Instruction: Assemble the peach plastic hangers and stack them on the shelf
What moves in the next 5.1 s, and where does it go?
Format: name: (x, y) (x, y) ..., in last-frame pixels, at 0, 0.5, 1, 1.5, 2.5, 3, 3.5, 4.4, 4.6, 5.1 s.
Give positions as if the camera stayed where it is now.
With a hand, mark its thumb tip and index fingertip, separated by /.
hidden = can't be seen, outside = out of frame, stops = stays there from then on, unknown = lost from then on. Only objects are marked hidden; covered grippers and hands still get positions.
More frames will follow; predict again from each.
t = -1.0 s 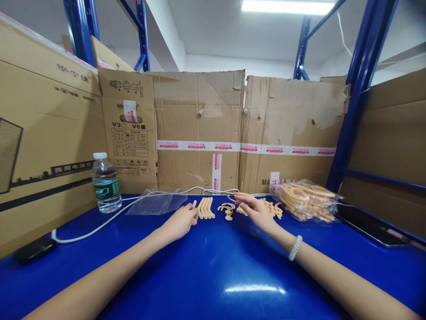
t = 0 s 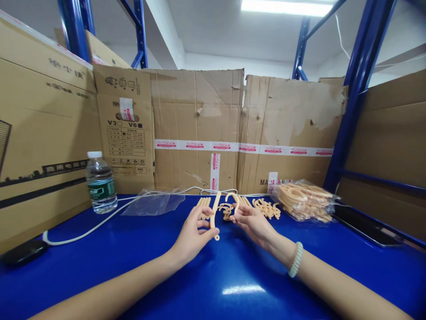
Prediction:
peach plastic hanger arm: (214, 215) (202, 223) (202, 225) (203, 231) (204, 229) (201, 225) (203, 221) stops
peach plastic hanger hook: (234, 199) (234, 212) (230, 214) (228, 215) (230, 217) (231, 215) (230, 213) (226, 214) stops
left hand: (218, 229)/(213, 215) (220, 231)/(214, 230) (222, 232)/(213, 233) (222, 235)/(214, 238) (225, 236)/(213, 238) (226, 233)/(215, 235) (224, 231)/(213, 217) (228, 237)/(224, 231) stops
right hand: (230, 217)/(233, 208) (225, 228)/(228, 223) (224, 230)/(226, 223) (224, 230)/(225, 224) (224, 234)/(228, 224) (221, 231)/(229, 222) (219, 230)/(227, 226) (238, 216)/(235, 211) (237, 215)/(234, 210) (237, 207)/(239, 209)

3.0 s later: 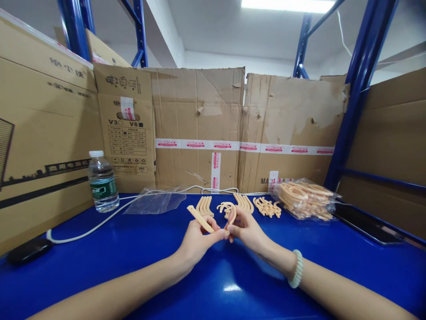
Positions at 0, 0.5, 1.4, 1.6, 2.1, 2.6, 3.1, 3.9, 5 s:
peach plastic hanger arm: (204, 223) (205, 219) (203, 220) (204, 219) (205, 220) (204, 221) (202, 220) (204, 225) (203, 214)
peach plastic hanger hook: (232, 213) (232, 211) (228, 212) (227, 211) (225, 211) (225, 212) (221, 214) hidden (229, 209)
peach plastic hanger arm: (238, 202) (238, 202) (237, 199) (238, 200) (241, 199) (234, 195) (235, 200) (236, 212) (244, 212)
left hand: (228, 231)/(217, 233) (226, 229)/(215, 216) (230, 234)/(226, 229) (230, 233)/(222, 227) (231, 232)/(223, 229) (231, 235)/(223, 230) (230, 236)/(223, 230) (232, 243)/(223, 236) (226, 227)/(219, 223)
right hand: (223, 229)/(231, 220) (221, 228)/(228, 224) (239, 214)/(236, 209) (239, 213)/(235, 208) (238, 205)/(240, 207) (241, 193)/(239, 198) (230, 221)/(229, 215) (231, 237)/(228, 225) (224, 229)/(233, 222)

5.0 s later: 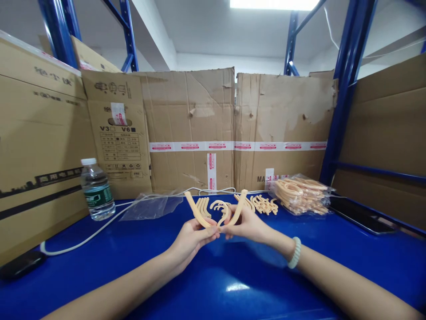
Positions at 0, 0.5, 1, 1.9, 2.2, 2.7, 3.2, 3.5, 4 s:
peach plastic hanger arm: (198, 216) (205, 214) (209, 246) (210, 224) stops
peach plastic hanger hook: (224, 209) (228, 194) (229, 225) (226, 210) stops
peach plastic hanger arm: (238, 212) (244, 211) (247, 239) (245, 221) (248, 220) stops
left hand: (221, 227)/(215, 224) (199, 206)/(198, 209) (194, 247)/(195, 247) (206, 225)/(201, 224) (202, 225)/(198, 222) (202, 224)/(196, 224) (202, 224)/(196, 224) (199, 217)/(197, 216) (199, 217)/(199, 215)
right hand: (219, 230)/(229, 222) (250, 215)/(253, 210) (260, 242)/(258, 233) (250, 219)/(254, 218) (258, 217)/(261, 216) (260, 222)/(264, 221) (261, 224)/(265, 222) (262, 225)/(265, 223) (267, 228)/(269, 227)

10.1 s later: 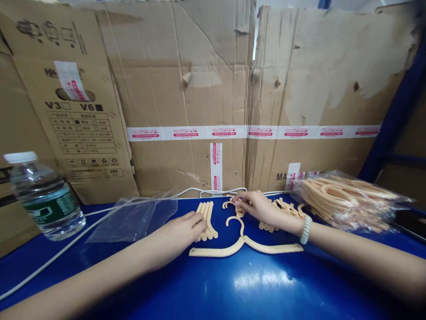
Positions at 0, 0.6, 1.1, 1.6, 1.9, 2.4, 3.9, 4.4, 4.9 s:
peach plastic hanger arm: (198, 212) (198, 215) (198, 217) (220, 233) (227, 258) (211, 266) (204, 297) (205, 294) (211, 267)
peach plastic hanger hook: (233, 204) (240, 222) (248, 223) (275, 230) (276, 234) (266, 238) (260, 241) (263, 246) (260, 245)
left hand: (190, 234)/(206, 236) (193, 230)/(204, 233) (190, 230)/(203, 230) (217, 247)/(235, 245) (242, 279)/(234, 231) (240, 286)/(224, 284) (239, 294)/(223, 316) (242, 300)/(222, 314) (243, 290)/(228, 273)
right hand: (236, 202)/(233, 204) (256, 236)/(247, 230) (256, 259)/(258, 245) (256, 258)/(260, 256) (255, 265)/(257, 262) (250, 277)/(250, 282) (250, 283)/(253, 288) (249, 286)/(255, 288) (246, 288)/(251, 286)

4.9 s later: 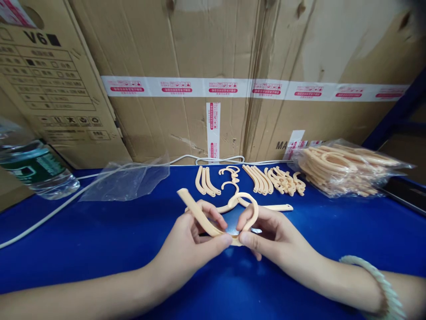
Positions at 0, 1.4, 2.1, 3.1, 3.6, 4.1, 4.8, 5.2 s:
peach plastic hanger arm: (204, 221) (196, 212) (195, 212) (204, 210) (200, 216) (199, 215) (210, 206) (212, 222)
peach plastic hanger hook: (252, 204) (235, 193) (235, 195) (231, 206) (222, 206) (234, 195) (235, 181) (239, 192)
peach plastic hanger arm: (267, 179) (263, 163) (257, 182) (262, 206) (265, 210) (265, 203) (264, 209) (267, 219)
left hand: (233, 238)/(220, 226) (236, 228)/(228, 224) (235, 229)/(227, 223) (239, 240)/(218, 225) (238, 242)/(216, 228) (235, 235)/(219, 226) (200, 202)/(195, 196) (205, 218)/(208, 212)
right hand: (237, 236)/(241, 235) (275, 162)/(271, 160) (251, 205)/(244, 199) (240, 238)/(241, 228) (240, 249)/(243, 228) (240, 238)/(246, 223) (283, 210)/(285, 207) (286, 219)/(287, 212)

